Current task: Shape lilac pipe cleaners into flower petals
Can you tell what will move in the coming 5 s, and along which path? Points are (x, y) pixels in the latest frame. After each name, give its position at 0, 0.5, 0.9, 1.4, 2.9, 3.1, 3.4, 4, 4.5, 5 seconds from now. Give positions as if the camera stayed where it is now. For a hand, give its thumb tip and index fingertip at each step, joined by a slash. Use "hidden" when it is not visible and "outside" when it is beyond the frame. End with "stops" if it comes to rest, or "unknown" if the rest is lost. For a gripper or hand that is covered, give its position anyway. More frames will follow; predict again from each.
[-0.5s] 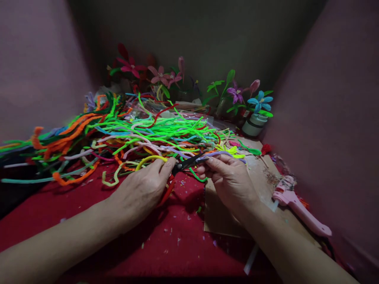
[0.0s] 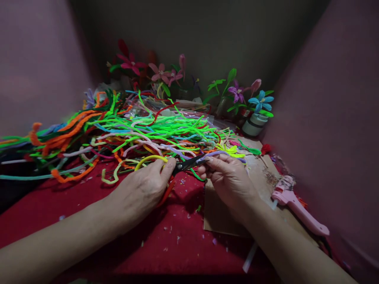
red and yellow handled scissors: (176, 169) (176, 170) (177, 170) (177, 171) (176, 169) (176, 170) (177, 171) (177, 171) (178, 172) (164, 160)

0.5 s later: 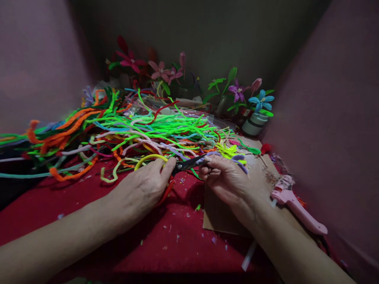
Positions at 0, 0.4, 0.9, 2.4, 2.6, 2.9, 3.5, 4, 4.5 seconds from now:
red and yellow handled scissors: (176, 169) (176, 169) (177, 170) (176, 168) (176, 169) (176, 169) (177, 170) (177, 171) (164, 159)

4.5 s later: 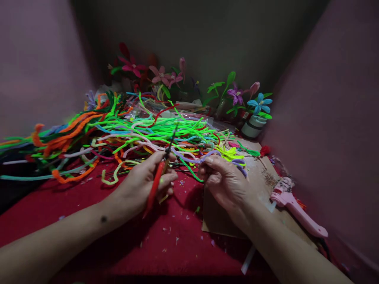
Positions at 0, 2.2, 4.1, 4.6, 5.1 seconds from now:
red and yellow handled scissors: (164, 161) (179, 167) (179, 170) (172, 163) (160, 153)
lilac pipe cleaner: (212, 153) (203, 137) (201, 141) (191, 147) (170, 158)
left hand: (178, 171)/(176, 157) (163, 176)/(179, 161) (161, 180)/(177, 167) unknown
right hand: (206, 161)/(208, 162) (211, 160)/(212, 160) (210, 160)/(213, 163) (204, 163)/(206, 164) (188, 179)/(185, 183)

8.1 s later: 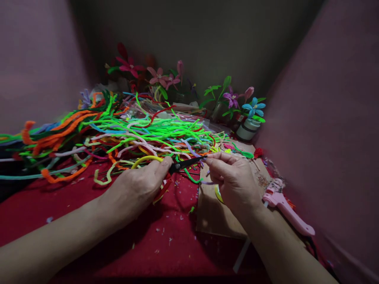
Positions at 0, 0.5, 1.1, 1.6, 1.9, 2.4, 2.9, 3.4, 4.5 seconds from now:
red and yellow handled scissors: (172, 168) (170, 164) (173, 168) (173, 169) (173, 170) (173, 171) (173, 172) (172, 177) (171, 168)
lilac pipe cleaner: (192, 151) (192, 147) (191, 152) (190, 155) (190, 156) (190, 158) (192, 155) (198, 146) (191, 155)
right hand: (205, 159)/(207, 163) (205, 158)/(206, 160) (207, 161)/(207, 162) (207, 165)/(210, 166) (208, 166)/(210, 167) (209, 168)/(209, 168) (210, 166)/(212, 167) (211, 155)/(211, 157) (206, 162)/(209, 165)

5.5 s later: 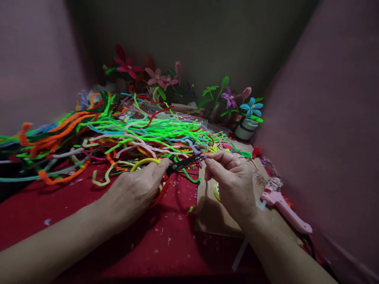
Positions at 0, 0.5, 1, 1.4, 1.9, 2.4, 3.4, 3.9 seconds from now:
red and yellow handled scissors: (170, 170) (169, 168) (170, 170) (171, 173) (169, 174) (170, 172) (158, 148) (148, 139)
lilac pipe cleaner: (194, 149) (192, 152) (193, 152) (197, 148) (193, 143) (194, 143) (181, 146) (161, 142)
left hand: (154, 179)/(169, 163) (149, 177)/(166, 160) (150, 180)/(166, 163) (151, 182)/(168, 164) (147, 184)/(164, 166) (148, 180)/(164, 163) (182, 169)/(179, 162) (179, 158)/(168, 138)
right hand: (207, 159)/(207, 161) (207, 159)/(207, 162) (207, 159)/(207, 164) (205, 164)/(202, 166) (205, 165)/(201, 167) (204, 165)/(201, 168) (197, 172)/(192, 171) (186, 173)/(184, 181)

